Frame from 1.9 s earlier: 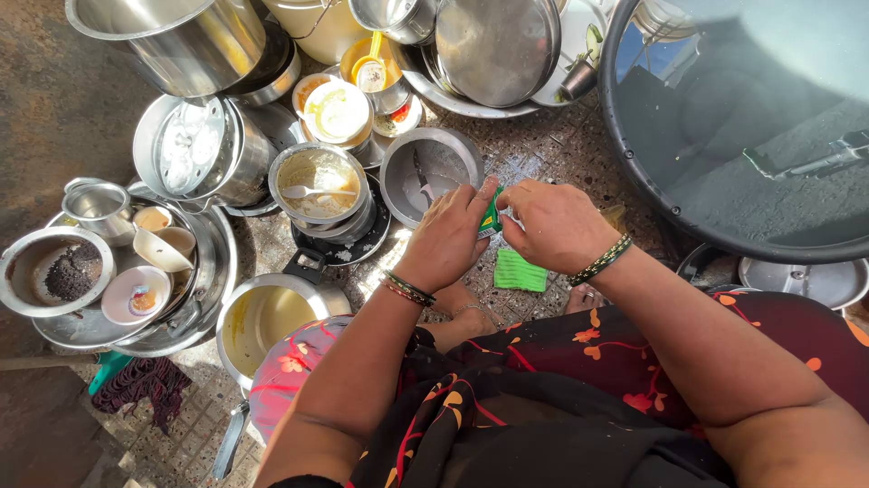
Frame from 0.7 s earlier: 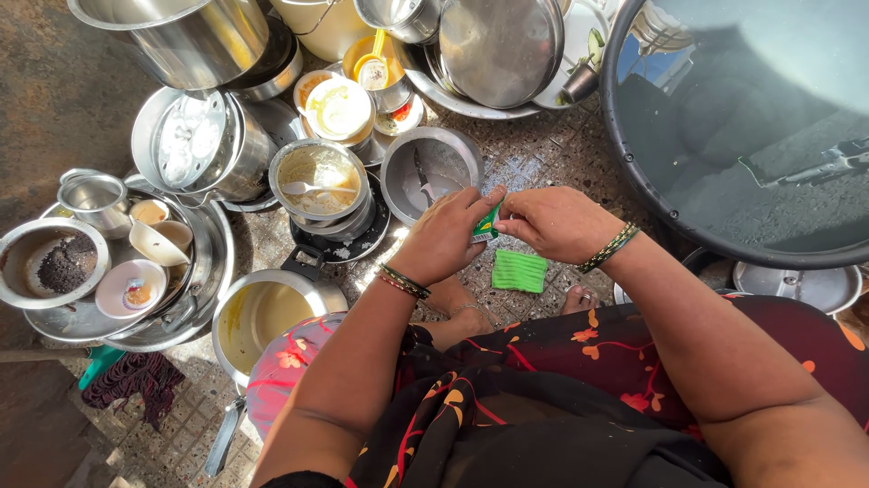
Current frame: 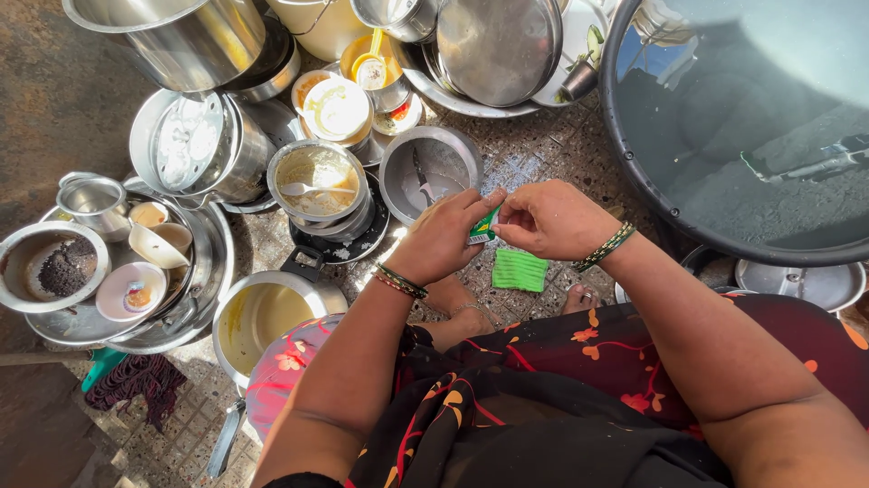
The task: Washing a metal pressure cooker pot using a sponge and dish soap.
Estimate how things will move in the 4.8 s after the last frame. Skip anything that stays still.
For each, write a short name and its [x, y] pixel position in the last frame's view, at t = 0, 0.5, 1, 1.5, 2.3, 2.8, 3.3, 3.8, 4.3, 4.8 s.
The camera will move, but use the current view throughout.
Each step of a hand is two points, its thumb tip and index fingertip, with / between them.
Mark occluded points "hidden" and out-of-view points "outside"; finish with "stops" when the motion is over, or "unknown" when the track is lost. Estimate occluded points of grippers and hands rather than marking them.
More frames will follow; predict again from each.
left hand: [482, 247]/[504, 190] [475, 244]/[499, 190] [477, 242]/[502, 205] [477, 239]/[497, 205] [476, 241]/[498, 181] [477, 229]/[499, 179] [476, 222]/[487, 172] [473, 220]/[489, 173] [478, 229]/[496, 178] [468, 220]/[485, 167]
right hand: [499, 233]/[510, 227] [500, 220]/[509, 222] [506, 226]/[508, 227] [503, 226]/[508, 228] [502, 216]/[507, 214] [505, 214]/[512, 223] [505, 211]/[516, 222] [515, 211]/[522, 222] [504, 215]/[519, 224] [531, 205]/[540, 216]

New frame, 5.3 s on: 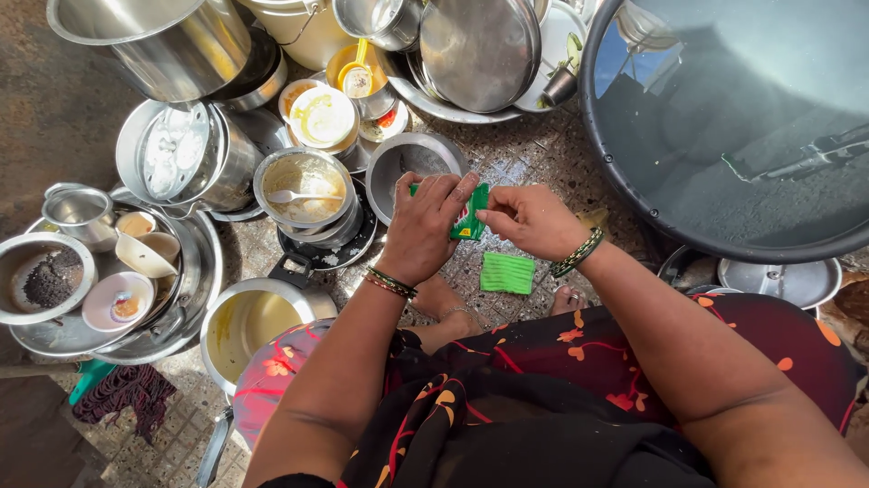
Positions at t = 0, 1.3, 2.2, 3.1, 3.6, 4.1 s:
green and white soap wrapper: [468, 213] [460, 213] [471, 218] [473, 226] [461, 218] [449, 187]
left hand: [458, 225]/[476, 175] [467, 239]/[470, 183] [465, 236]/[477, 184] [467, 248]/[484, 198] [474, 215]/[467, 199] [453, 178]/[459, 148]
right hand: [480, 217]/[495, 224] [473, 223]/[482, 208] [487, 220]/[496, 229] [489, 227]/[490, 228] [600, 232]/[624, 229] [592, 231]/[612, 222]

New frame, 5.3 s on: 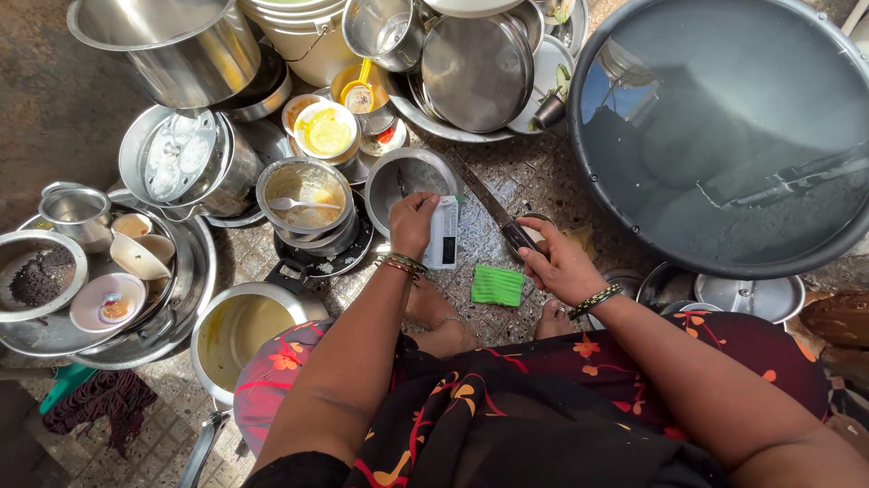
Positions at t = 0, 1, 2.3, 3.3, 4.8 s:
green and white soap wrapper: [441, 233] [470, 229] [451, 214] [449, 213] [479, 223]
long dark knife: [489, 203] [494, 168] [470, 219] [454, 212] [598, 236]
left hand: [437, 197]/[441, 200] [462, 218]/[466, 214] [441, 204]/[444, 208] [437, 209]/[443, 209] [494, 238]/[498, 226]
right hand: [522, 255]/[519, 222] [484, 241]/[486, 231] [509, 271]/[500, 228] [488, 270]/[481, 230] [492, 225]/[486, 210]

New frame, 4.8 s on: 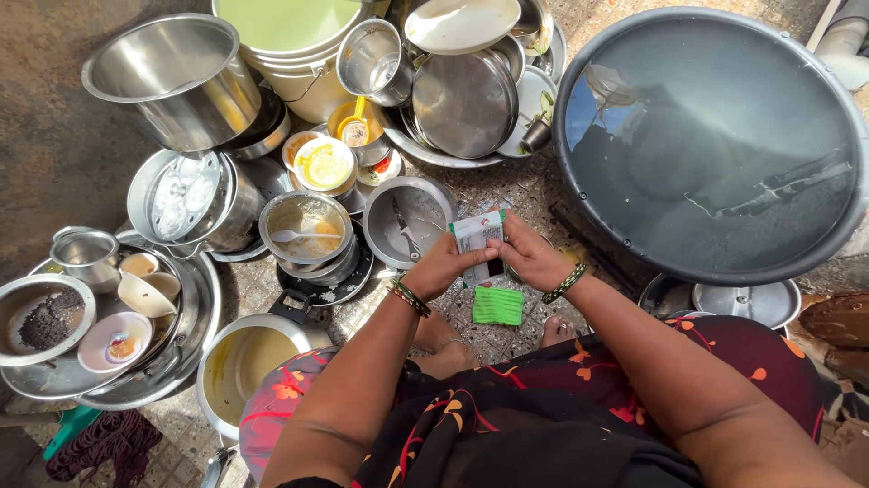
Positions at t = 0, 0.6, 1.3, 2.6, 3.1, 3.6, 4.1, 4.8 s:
left hand: [494, 255]/[497, 243] [484, 260]/[497, 245] [484, 261]/[476, 217] [467, 246]/[472, 203] [470, 244]/[462, 200] [473, 250]/[464, 205] [467, 245]/[461, 209] [467, 257]/[462, 208]
right hand: [492, 243]/[485, 229] [501, 236]/[496, 226] [494, 240]/[496, 227] [491, 238]/[500, 228] [504, 224]/[502, 246] [493, 235]/[505, 244] [488, 254]/[499, 270] [493, 254]/[491, 246]

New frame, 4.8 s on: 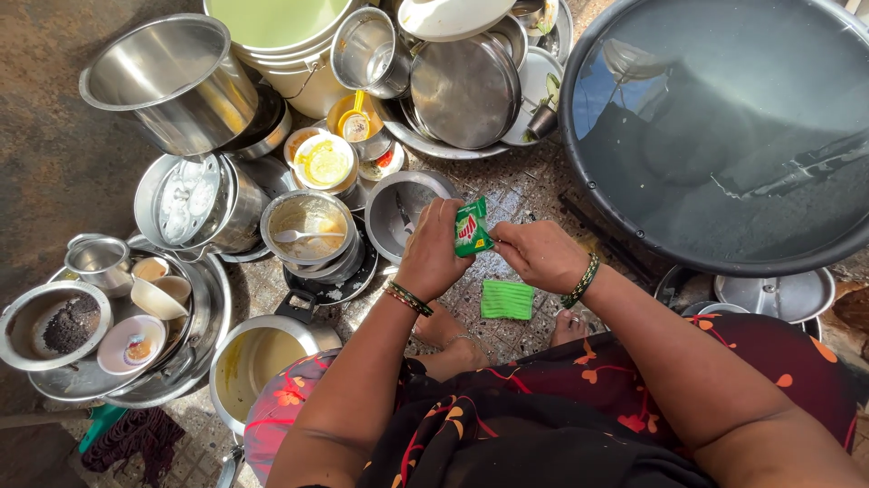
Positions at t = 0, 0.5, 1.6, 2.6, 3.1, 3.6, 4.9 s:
green and white soap wrapper: [471, 228] [469, 222] [490, 272] [488, 222] [586, 132] [494, 190] outside
green dish soap bar: hidden hidden [512, 275] [498, 201] [614, 120] [515, 166] [486, 219]
torn whitish wrapper piece: hidden hidden hidden [418, 199] [183, 245] hidden [224, 481]
left hand: [470, 254]/[462, 204] [470, 246]/[451, 203] [497, 260]/[503, 284] [387, 187]/[409, 206] [158, 258]/[180, 252] unknown
right hand: [496, 250]/[494, 241] [470, 273]/[468, 264] [501, 252]/[501, 250] [513, 217]/[522, 201] [626, 143]/[620, 142] [542, 178]/[536, 173] [506, 204]/[507, 208]

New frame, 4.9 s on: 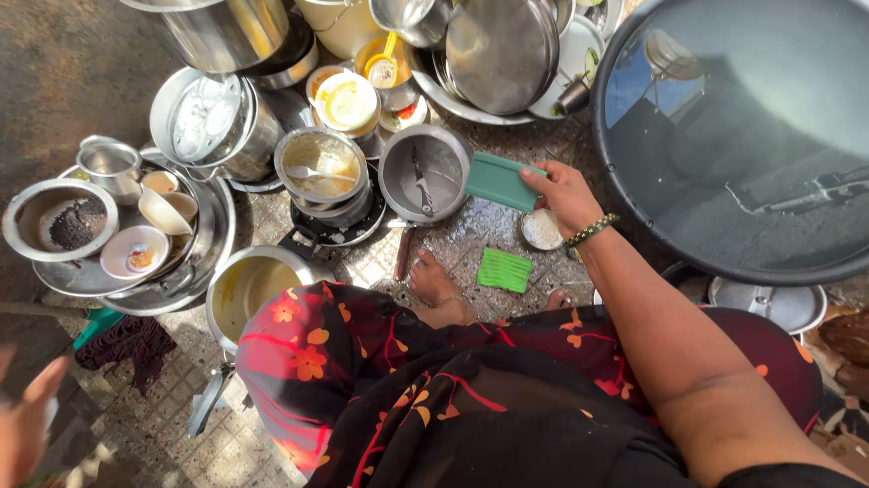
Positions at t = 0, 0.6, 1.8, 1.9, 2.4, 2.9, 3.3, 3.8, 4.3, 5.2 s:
green and white soap wrapper: [48, 412] [172, 320] stops
green dish soap bar: [504, 182] [511, 223] [509, 208] [513, 201] [504, 202] [502, 216] [503, 219] [492, 221] [492, 228] [497, 249]
left hand: [61, 364]/[15, 353] [503, 239]/[489, 219] [501, 244]/[503, 193] [496, 231]/[501, 177] [496, 193]/[496, 190] [482, 174]/[477, 211] [478, 181]/[487, 209] [479, 182]/[478, 206] [453, 180]/[470, 218] [492, 251]/[484, 241]
right hand: [528, 169]/[527, 174] [523, 218]/[523, 211] [515, 229]/[519, 217] [518, 220]/[526, 211] [516, 199]/[518, 188] [505, 224]/[511, 210] [505, 228]/[506, 217] [484, 225]/[488, 218] [483, 212]/[490, 219] [607, 246]/[628, 239]

